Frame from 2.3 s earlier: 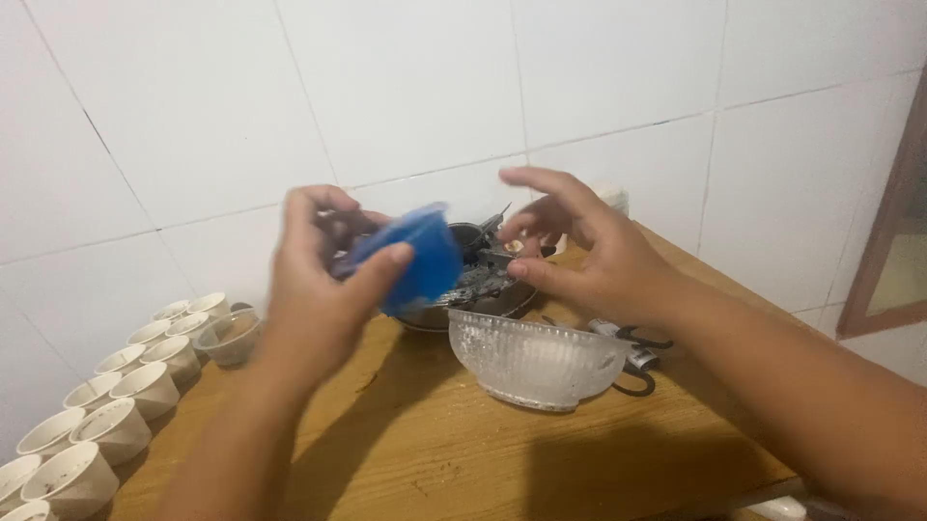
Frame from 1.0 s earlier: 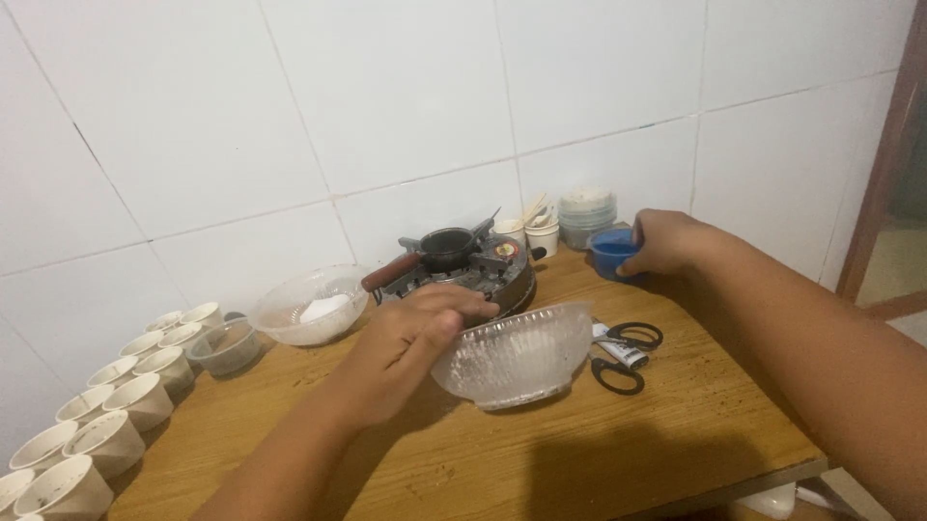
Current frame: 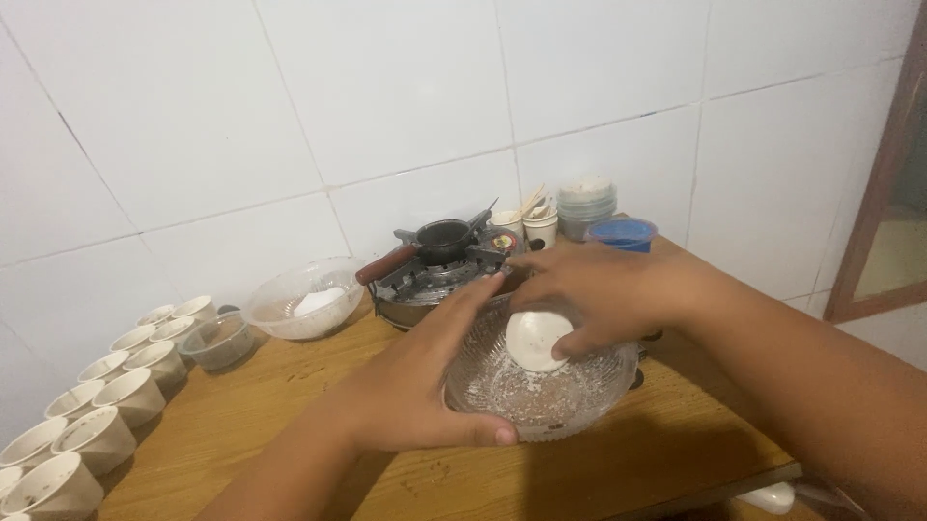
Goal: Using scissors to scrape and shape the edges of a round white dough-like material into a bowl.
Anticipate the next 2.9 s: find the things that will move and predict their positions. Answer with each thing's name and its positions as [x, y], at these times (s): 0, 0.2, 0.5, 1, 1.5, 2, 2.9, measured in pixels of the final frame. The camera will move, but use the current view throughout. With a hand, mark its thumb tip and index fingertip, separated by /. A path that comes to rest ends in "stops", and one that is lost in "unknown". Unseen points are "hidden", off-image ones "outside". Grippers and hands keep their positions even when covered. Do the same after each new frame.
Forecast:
clear ribbed bowl with shavings: [540, 373] [543, 373] [540, 371] [533, 362] [532, 355] [514, 364] [514, 364]
round white disc: [537, 339] [538, 341] [539, 343] [534, 315] [534, 280] [496, 300] [464, 303]
left hand: [512, 437]/[497, 279] [511, 435]/[492, 277] [512, 430]/[480, 274] [510, 422]/[474, 273] [514, 418]/[481, 272] [495, 314]/[492, 267] [459, 310]/[443, 284]
right hand: [566, 353]/[513, 317] [564, 364]/[516, 322] [553, 344]/[520, 322] [530, 315]/[508, 300] [534, 276]/[510, 255] [500, 289]/[522, 267] [522, 270]/[529, 275]

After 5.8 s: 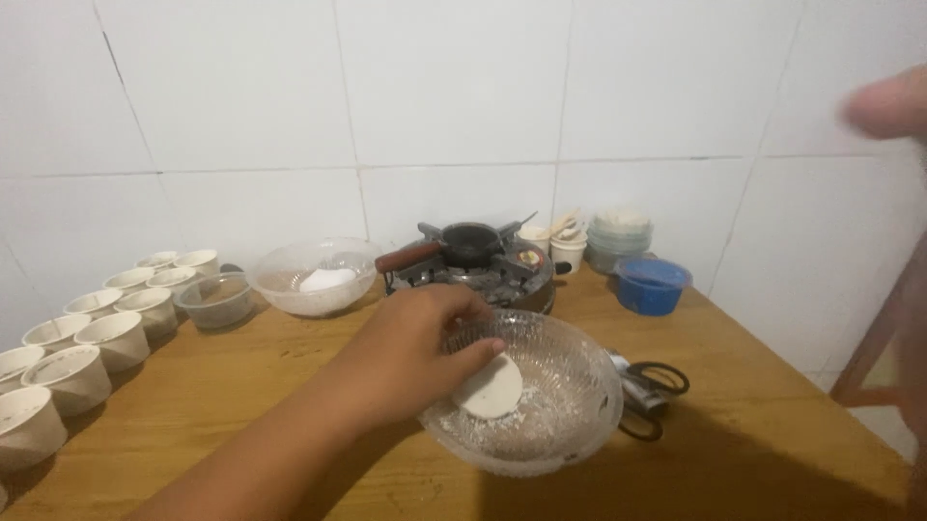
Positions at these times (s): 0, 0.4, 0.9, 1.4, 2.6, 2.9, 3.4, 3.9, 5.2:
round white disc: [488, 385] [492, 384] [489, 378] [499, 379] [482, 282] [480, 278] [473, 253] [462, 273] [467, 284]
black-handled scissors: [634, 395] [634, 395] [634, 395] [641, 382] [616, 390] [612, 392] [611, 363] [614, 368] [632, 352]
left hand: [502, 348]/[491, 334] [504, 393]/[494, 366] [489, 392]/[484, 362] [487, 423]/[497, 345] [483, 286]/[471, 251] [485, 283]/[475, 245] [474, 263]/[466, 225] [458, 283]/[456, 244] [466, 294]/[463, 263]

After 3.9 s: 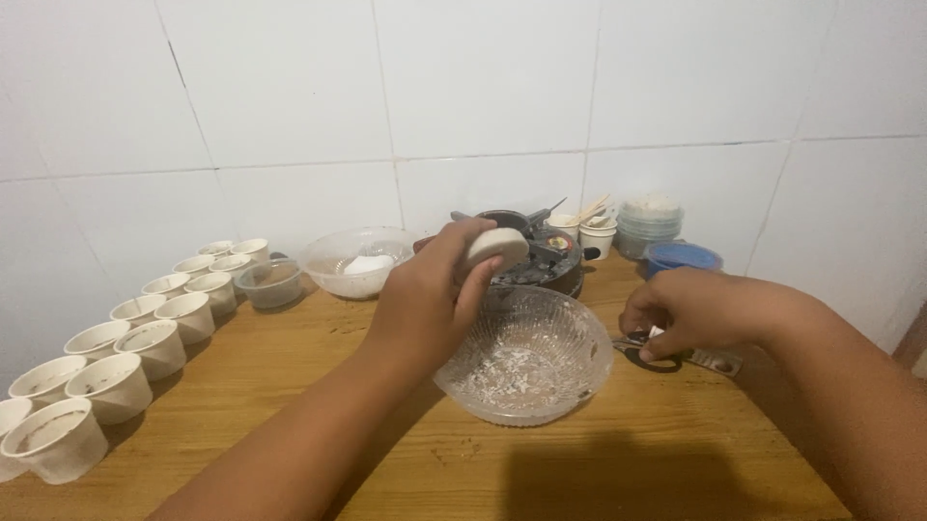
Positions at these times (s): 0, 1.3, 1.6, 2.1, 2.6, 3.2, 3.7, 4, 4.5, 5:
round white disc: [495, 253] [500, 264] [500, 265] [505, 266] [508, 272] [503, 273] [491, 271] [495, 273] stops
black-handled scissors: [642, 347] [660, 330] [616, 245] [565, 277] [577, 279] [577, 281] [579, 280] [570, 285] [580, 279] [578, 285]
left hand: [492, 262]/[490, 226] [499, 273]/[496, 245] [501, 269]/[495, 251] [512, 261]/[502, 241] [512, 258]/[506, 243] [505, 257]/[501, 243] [489, 250]/[491, 236] [493, 255]/[500, 246] [498, 255]/[498, 241] [508, 268]/[507, 250]
right hand: [649, 355]/[639, 347] [681, 334]/[683, 342] [636, 289]/[611, 264] [580, 313]/[567, 255] [599, 313]/[573, 265] [601, 320]/[567, 269] [604, 314]/[571, 268] [586, 322]/[568, 274] [605, 313]/[579, 269] [593, 320]/[568, 272]

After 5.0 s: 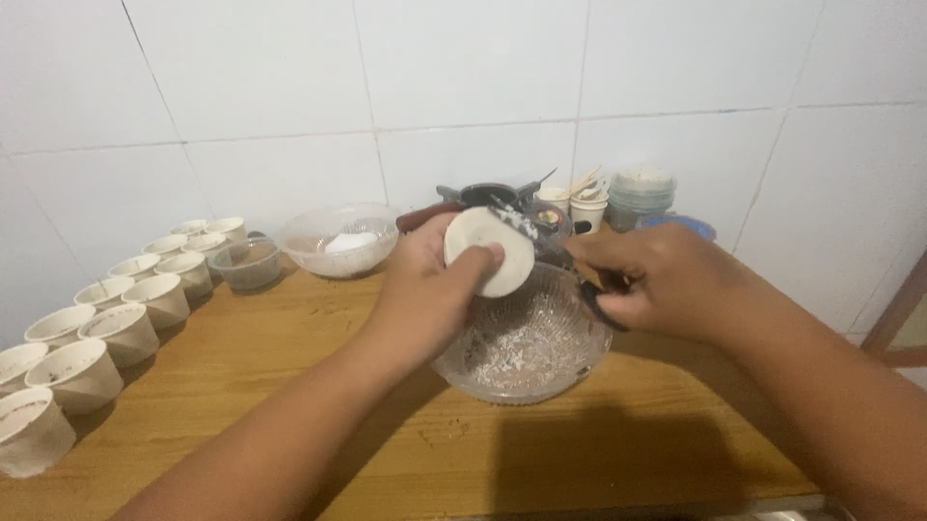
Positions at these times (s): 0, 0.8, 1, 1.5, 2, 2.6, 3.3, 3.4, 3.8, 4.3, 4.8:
left hand: [494, 245]/[493, 226] [487, 242]/[489, 232] [484, 241]/[484, 231] [480, 240]/[480, 229] [488, 244]/[490, 234] [489, 250]/[496, 242] [492, 247]/[500, 243] [492, 244]/[500, 241] [495, 246]/[503, 243] [490, 245]/[499, 241] [488, 246]/[498, 236]

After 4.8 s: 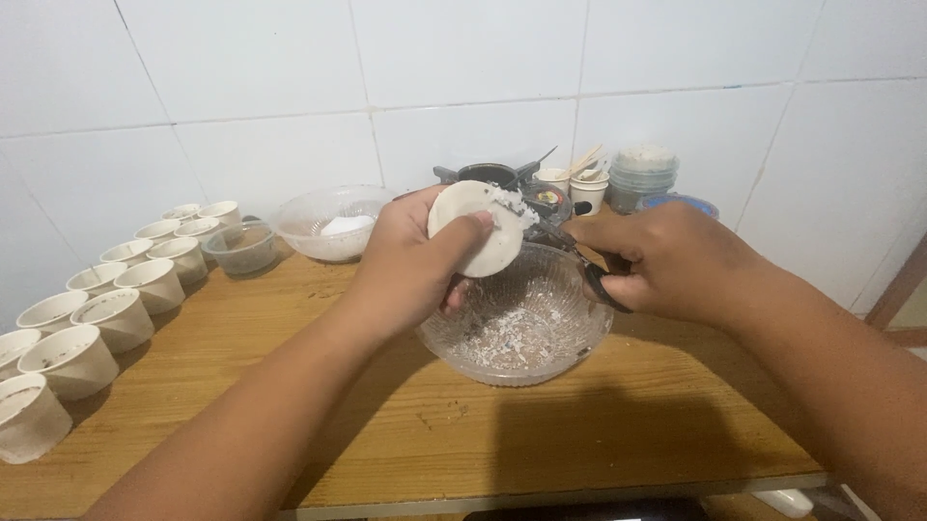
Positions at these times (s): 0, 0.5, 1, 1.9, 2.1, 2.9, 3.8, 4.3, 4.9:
left hand: [483, 224]/[493, 214] [498, 240]/[497, 225] [518, 263]/[499, 224] [512, 252]/[496, 214] [513, 256]/[496, 215] [515, 261]/[501, 220] [512, 262]/[498, 222] [513, 262]/[499, 223] [492, 281]/[480, 221]
right hand: [589, 281]/[562, 233] [580, 287]/[557, 238] [595, 275]/[575, 241] [578, 278]/[564, 233] [586, 274]/[569, 231] [588, 275]/[570, 234] [584, 282]/[572, 243] [606, 270]/[583, 242] [627, 232]/[581, 224]

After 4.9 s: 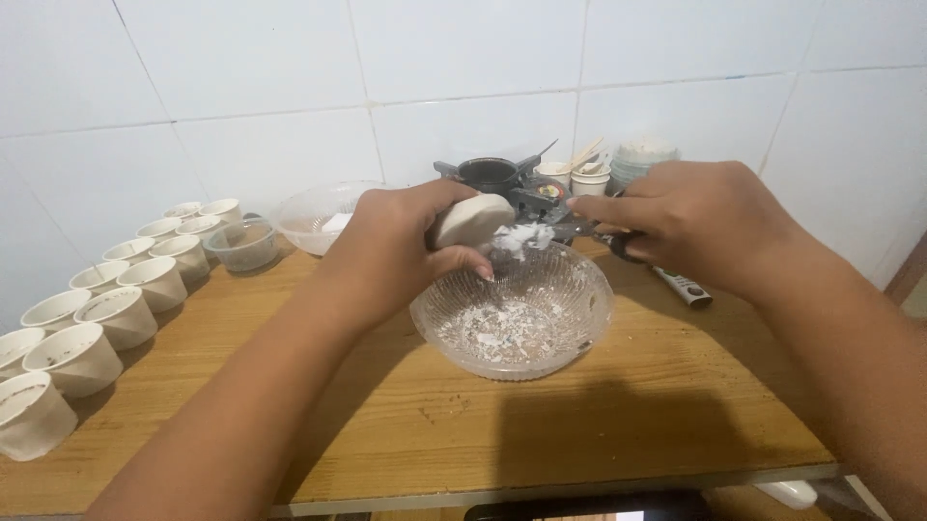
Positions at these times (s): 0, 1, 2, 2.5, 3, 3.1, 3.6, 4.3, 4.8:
round white disc: [472, 221] [471, 209] [461, 198] [468, 213] [471, 212] [465, 206] [536, 260] [523, 246] [510, 242]
left hand: [492, 275]/[480, 215] [487, 250]/[473, 203] [483, 238]/[466, 188] [481, 242]/[458, 203] [481, 216]/[469, 190] [478, 205]/[465, 189] [532, 229]/[534, 243] [533, 250]/[528, 233] [494, 236]/[501, 226]
right hand: [628, 224]/[582, 217] [611, 241]/[566, 225] [619, 244]/[571, 223] [609, 210]/[581, 211] [617, 217]/[578, 215] [613, 216]/[570, 205] [589, 204]/[546, 200] [614, 234]/[557, 191] [610, 253]/[558, 175]

